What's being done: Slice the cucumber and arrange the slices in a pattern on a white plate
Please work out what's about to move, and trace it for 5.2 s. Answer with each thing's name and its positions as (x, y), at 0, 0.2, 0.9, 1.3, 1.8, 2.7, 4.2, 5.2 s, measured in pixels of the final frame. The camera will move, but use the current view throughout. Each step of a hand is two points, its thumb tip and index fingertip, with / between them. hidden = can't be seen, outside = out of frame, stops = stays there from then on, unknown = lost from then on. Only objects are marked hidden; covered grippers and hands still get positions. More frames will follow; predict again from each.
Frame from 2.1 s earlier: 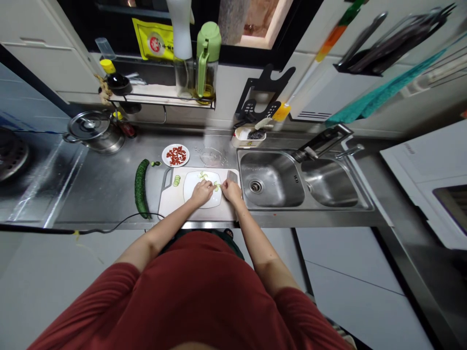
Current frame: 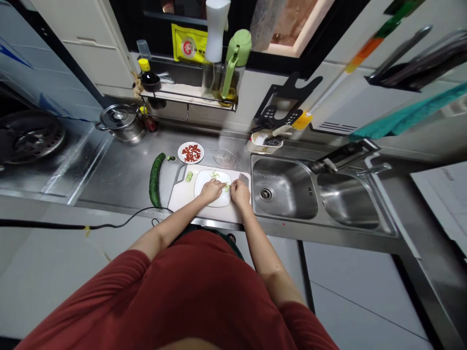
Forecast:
thin cucumber slice: hidden hidden hidden (187, 179) (199, 181) (210, 192) (212, 188) (213, 188)
left hand: (220, 189)/(226, 185) (218, 187)/(221, 184) (188, 182)/(185, 179) (186, 180)/(185, 179) (200, 183)/(196, 178) (212, 194)/(210, 185) (211, 187)/(209, 180) (213, 189)/(212, 177)
right hand: (233, 185)/(232, 184) (229, 185)/(228, 184) (226, 187)/(224, 188) (226, 188)/(224, 188) (216, 185)/(214, 183) (213, 192)/(212, 193) (214, 188)/(214, 189) (215, 189)/(215, 190)

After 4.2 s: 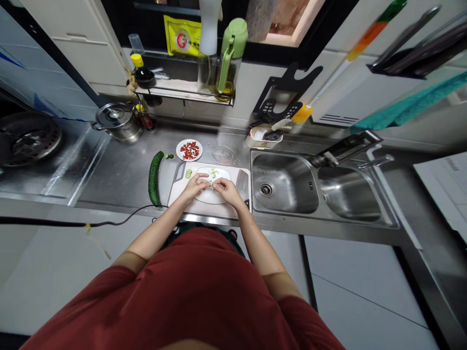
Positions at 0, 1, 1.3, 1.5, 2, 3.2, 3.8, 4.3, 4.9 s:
thin cucumber slice: (211, 185) (212, 185) (212, 185) (213, 185) (212, 186) (216, 184) (213, 185) (212, 189) (211, 195)
left hand: (210, 185)/(208, 177) (212, 186)/(211, 174) (213, 186)/(214, 182) (213, 186)/(212, 182) (213, 184)/(210, 183) (213, 185)/(213, 183) (211, 185)/(212, 182) (212, 188)/(212, 185) (208, 194)/(212, 191)
right hand: (213, 185)/(213, 186) (215, 186)/(214, 188) (215, 187)/(214, 188) (215, 187)/(214, 188) (215, 187)/(214, 188) (220, 182)/(219, 183) (220, 186)/(216, 186) (214, 191)/(214, 193) (213, 199)/(215, 203)

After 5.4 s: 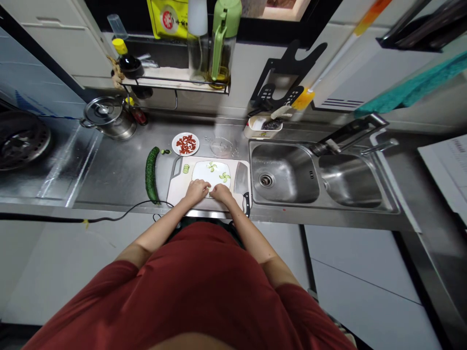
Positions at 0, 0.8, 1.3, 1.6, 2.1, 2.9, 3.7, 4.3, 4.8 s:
left hand: (207, 189)/(210, 188) (209, 190)/(209, 188) (209, 191)/(208, 189) (209, 190)/(208, 190) (209, 190)/(208, 189) (208, 190)/(208, 190) (209, 190)/(208, 190) (209, 190)/(208, 189) (194, 177)/(196, 175)
right hand: (211, 195)/(213, 195) (211, 195)/(213, 195) (212, 197)/(213, 200) (222, 200)/(217, 199) (218, 201)/(217, 200) (216, 198)/(212, 195) (219, 202)/(219, 187) (214, 211)/(215, 188) (210, 208)/(211, 192)

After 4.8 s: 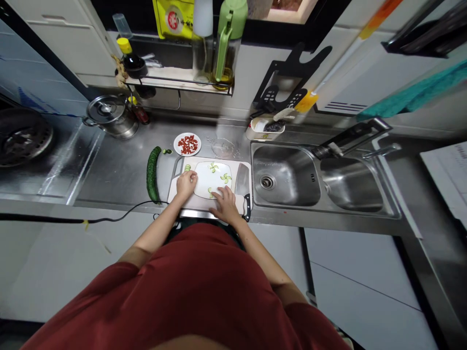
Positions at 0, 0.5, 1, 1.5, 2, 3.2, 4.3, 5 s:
thin cucumber slice: hidden (186, 170) (187, 170) (186, 170) (187, 170) (212, 176) (215, 174) (212, 172)
left hand: (195, 177)/(197, 176) (186, 173)/(183, 170) (186, 173)/(184, 172) (186, 173)/(184, 172) (188, 173)/(187, 172) (213, 180)/(209, 176) (215, 176)/(213, 173) (213, 178)/(209, 166)
right hand: (210, 209)/(212, 193) (215, 200)/(215, 192) (213, 196)/(209, 194) (211, 197)/(209, 194) (211, 196)/(209, 193) (215, 176)/(213, 177) stops

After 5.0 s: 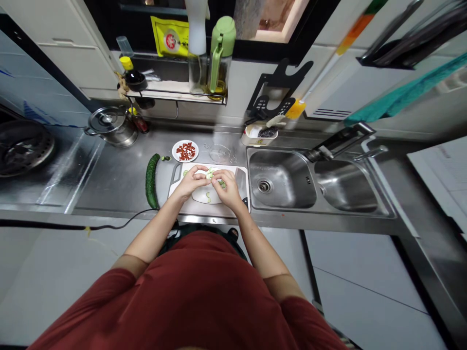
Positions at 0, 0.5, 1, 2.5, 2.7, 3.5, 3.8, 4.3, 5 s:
thin cucumber slice: (209, 176) (210, 175) (209, 178) (207, 195) stops
left hand: (210, 182)/(207, 171) (213, 182)/(210, 171) (212, 184)/(210, 175) (205, 196)/(207, 196) (204, 197)/(206, 195) (206, 197)/(205, 196) stops
right hand: (213, 180)/(212, 182) (214, 179)/(213, 181) (213, 181)/(211, 181) (211, 195)/(209, 197) (211, 195)/(210, 197) stops

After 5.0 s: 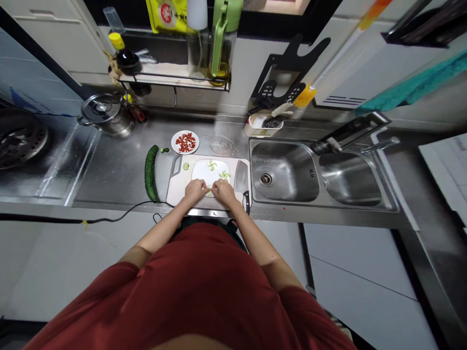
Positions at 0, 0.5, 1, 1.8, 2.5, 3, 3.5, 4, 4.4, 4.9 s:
left hand: (209, 189)/(205, 189) (209, 189)/(205, 188) (209, 189)/(205, 188) (207, 191)/(205, 188) (208, 190)/(205, 187) (206, 187)/(205, 187) (204, 184)/(203, 184) (188, 173)/(188, 173) (185, 173)/(184, 169) (187, 172)/(183, 169)
right hand: (212, 188)/(214, 189) (212, 188)/(214, 189) (212, 188)/(213, 188) (212, 188)/(213, 188) (211, 188)/(213, 188) (209, 191)/(210, 191) (204, 206)/(204, 207) (209, 219)/(207, 204) (214, 206)/(211, 198) (209, 210)/(209, 198)

